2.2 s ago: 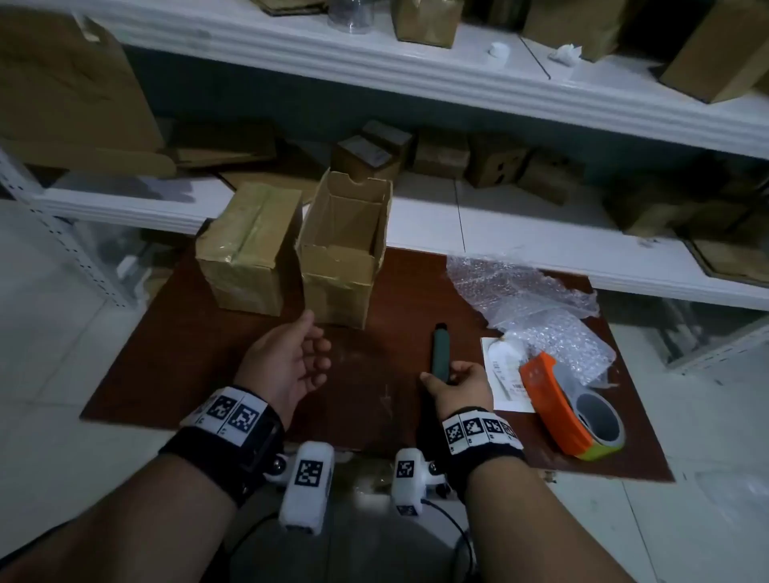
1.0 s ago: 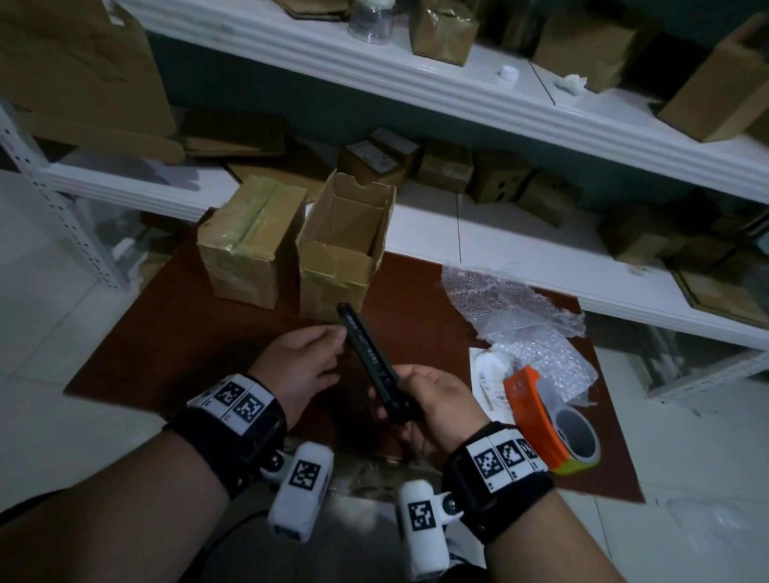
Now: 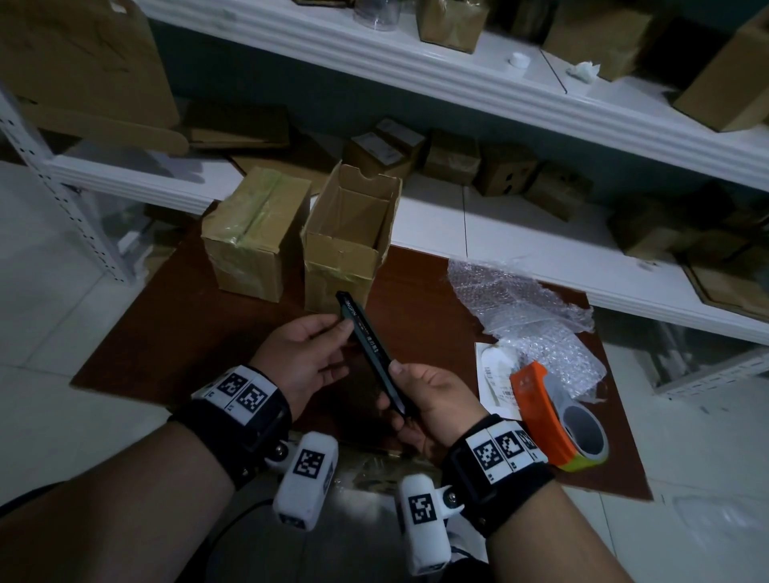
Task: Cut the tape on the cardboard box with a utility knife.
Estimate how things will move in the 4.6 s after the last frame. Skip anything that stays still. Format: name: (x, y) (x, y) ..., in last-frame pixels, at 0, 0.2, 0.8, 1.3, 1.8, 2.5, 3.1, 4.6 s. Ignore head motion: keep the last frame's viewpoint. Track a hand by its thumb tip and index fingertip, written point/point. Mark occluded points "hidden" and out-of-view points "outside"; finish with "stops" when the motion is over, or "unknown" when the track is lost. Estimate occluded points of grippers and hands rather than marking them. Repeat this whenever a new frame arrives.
dark green utility knife: (373, 353) (372, 353) (374, 352) (376, 350) (372, 351) (388, 308) (431, 310) (470, 331)
taped cardboard box: (256, 232) (256, 232) (256, 232) (256, 232) (256, 232) (256, 232) (261, 244) (366, 364)
left hand: (349, 322)/(354, 320) (348, 321)/(354, 319) (352, 323)/(356, 318) (356, 326)/(361, 324) (355, 327)/(365, 326) (256, 192)/(255, 193) (281, 297)/(277, 255) (316, 338)/(306, 318)
right hand: (389, 366)/(382, 384) (388, 363)/(383, 383) (387, 355)/(370, 377) (390, 351)/(377, 381) (389, 350)/(373, 383) (387, 309)/(372, 328) (433, 315)/(411, 332) (463, 340)/(453, 356)

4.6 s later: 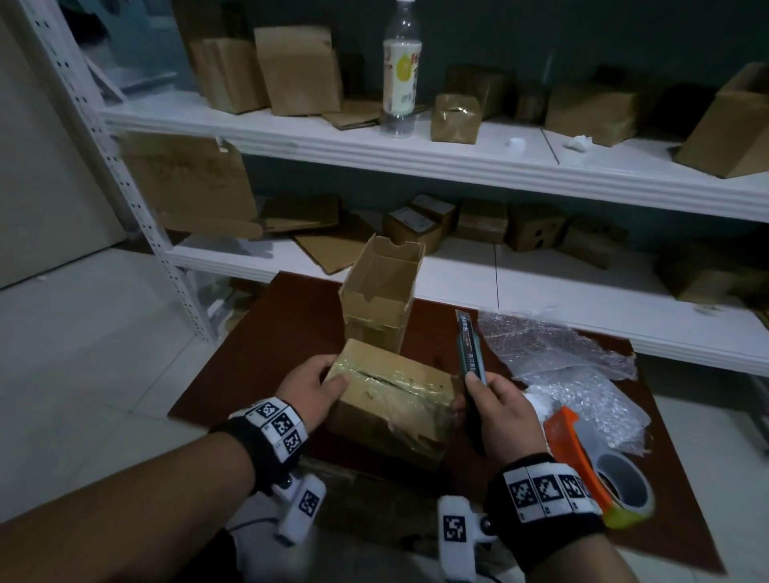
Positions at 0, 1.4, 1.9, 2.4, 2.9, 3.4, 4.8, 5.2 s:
dark green utility knife: (472, 367) (370, 360) (369, 358) (385, 370) (401, 374) (434, 387) (447, 393) (453, 397)
taped cardboard box: (390, 400) (386, 400) (383, 400) (385, 397) (382, 398) (384, 398) (350, 380) (349, 379)
left hand: (347, 376)/(341, 361) (347, 362)/(344, 354) (345, 364)/(349, 366) (343, 365)/(343, 352) (346, 358)/(361, 337) (342, 357)/(360, 335) (388, 401)/(379, 345) (388, 402)/(378, 346)
right hand: (467, 375)/(458, 389) (368, 365)/(390, 369) (370, 357)/(387, 361) (385, 370)/(405, 371) (398, 377)/(417, 378) (430, 391)/(456, 385) (446, 399)/(462, 388) (452, 400)/(477, 394)

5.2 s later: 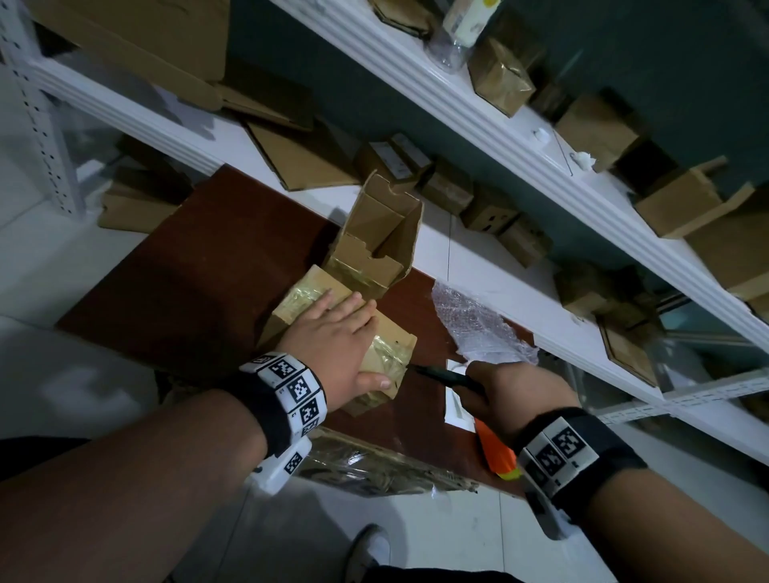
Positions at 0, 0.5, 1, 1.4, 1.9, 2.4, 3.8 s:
dark green utility knife: (454, 379) (503, 377) (448, 373) (437, 349) (439, 352) (431, 358) (432, 369)
taped cardboard box: (342, 337) (342, 335) (358, 337) (373, 340) (368, 337) (353, 334) (351, 339)
left hand: (395, 373)/(380, 308) (395, 368)/(393, 303) (393, 335)/(359, 350) (365, 295)/(353, 301) (366, 311)/(352, 314) (400, 400)/(385, 346) (396, 417)/(395, 361)
right hand: (457, 383)/(475, 379) (500, 384)/(494, 413) (443, 373)/(427, 393) (437, 354)/(426, 377) (438, 358)/(430, 381) (430, 365)/(422, 378) (428, 372)/(418, 380)

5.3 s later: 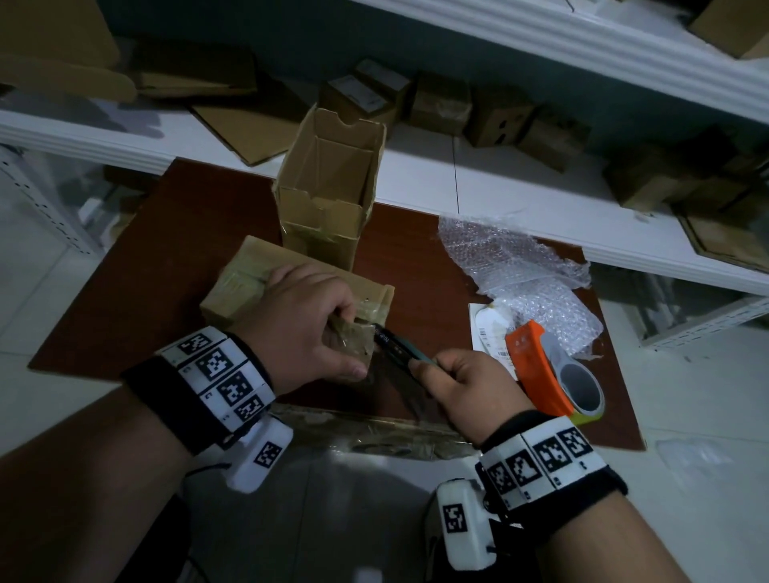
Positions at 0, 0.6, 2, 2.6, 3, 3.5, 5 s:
dark green utility knife: (408, 355) (447, 334) (442, 322) (467, 316) (458, 324) (444, 336) (423, 326)
taped cardboard box: (300, 308) (302, 310) (301, 327) (356, 346) (354, 351) (327, 340) (319, 339)
left hand: (372, 379)/(352, 323) (377, 314)/(353, 318) (325, 321)/(268, 278) (352, 322)/(312, 265) (345, 349)/(391, 304) (339, 326)/(314, 293) (296, 284)/(324, 273)
right hand: (411, 362)/(433, 399) (443, 344)/(459, 373) (402, 322)/(411, 328) (438, 319)/(433, 325) (433, 322)/(424, 336) (389, 367)/(423, 352) (378, 360)/(400, 337)

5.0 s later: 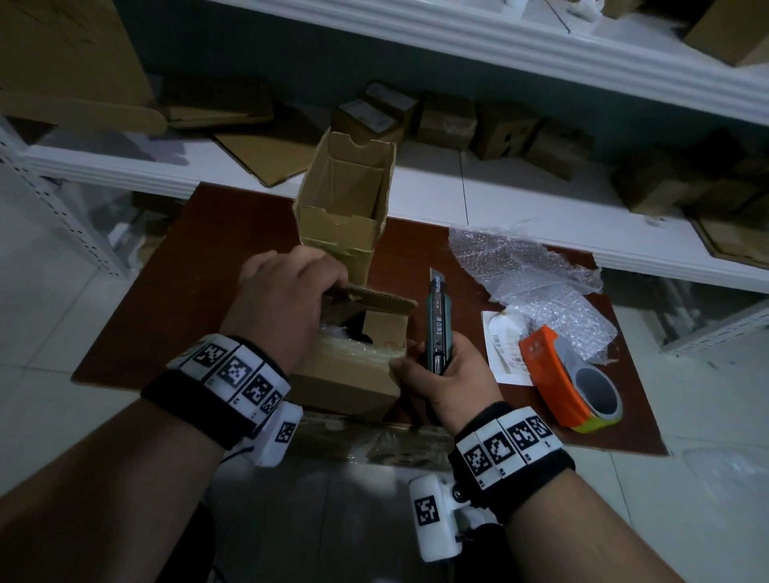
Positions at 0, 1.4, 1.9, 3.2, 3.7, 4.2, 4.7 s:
dark green utility knife: (437, 332) (433, 361) (429, 365) (424, 363) (434, 369) (427, 367) (438, 377)
taped cardboard box: (339, 346) (341, 332) stops
left hand: (317, 295)/(343, 284) (373, 406)/(350, 359) (369, 407)/(343, 362) (370, 406)/(348, 360) (369, 409)/(349, 363) (369, 408)/(349, 360) (372, 402)/(347, 358)
right hand: (395, 365)/(415, 343) (443, 365)/(467, 398) (442, 360)/(480, 397) (432, 361)/(472, 396) (443, 364)/(475, 401) (433, 364)/(469, 399) (444, 368)/(476, 405)

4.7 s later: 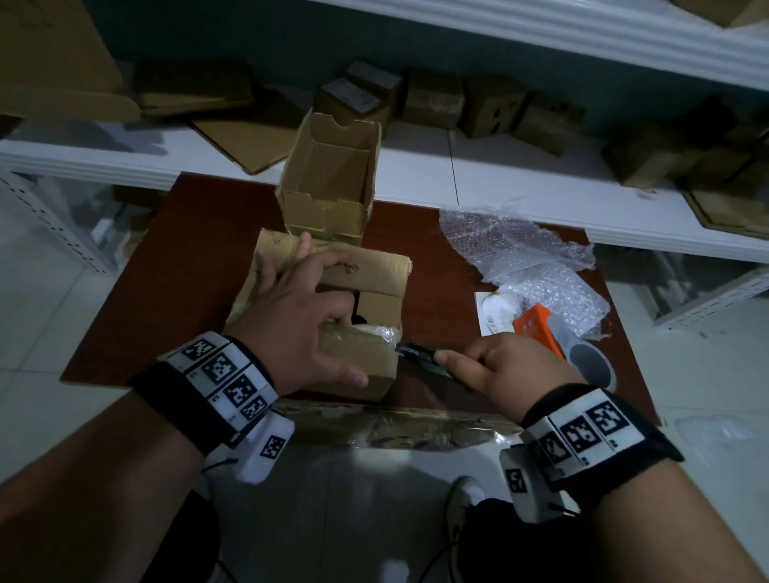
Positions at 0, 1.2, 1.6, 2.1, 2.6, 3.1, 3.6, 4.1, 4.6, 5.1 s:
dark green utility knife: (430, 359) (444, 316) (453, 311) (466, 306) (457, 301) (459, 301) (452, 298) (460, 307) (454, 353) (455, 350)
taped cardboard box: (328, 316) (319, 303) (348, 312) (360, 311) (369, 312) (369, 323) (357, 333) (353, 334) (360, 338) (361, 336)
left hand: (364, 387)/(337, 344) (314, 331)/(316, 286) (322, 308)/(344, 290) (309, 318)/(316, 314) (329, 332)/(322, 323) (368, 344)/(370, 340) (348, 330)/(356, 290) (356, 302)/(370, 290) (355, 294)/(370, 277) (354, 294)/(369, 276)
right hand: (436, 350)/(470, 385) (391, 336)/(411, 327) (391, 323)/(416, 318) (407, 319)/(431, 313) (386, 351)/(437, 313) (406, 359)/(450, 319) (404, 342)/(443, 323) (441, 325)/(462, 321) (450, 368)/(445, 335) (449, 364)/(450, 341)

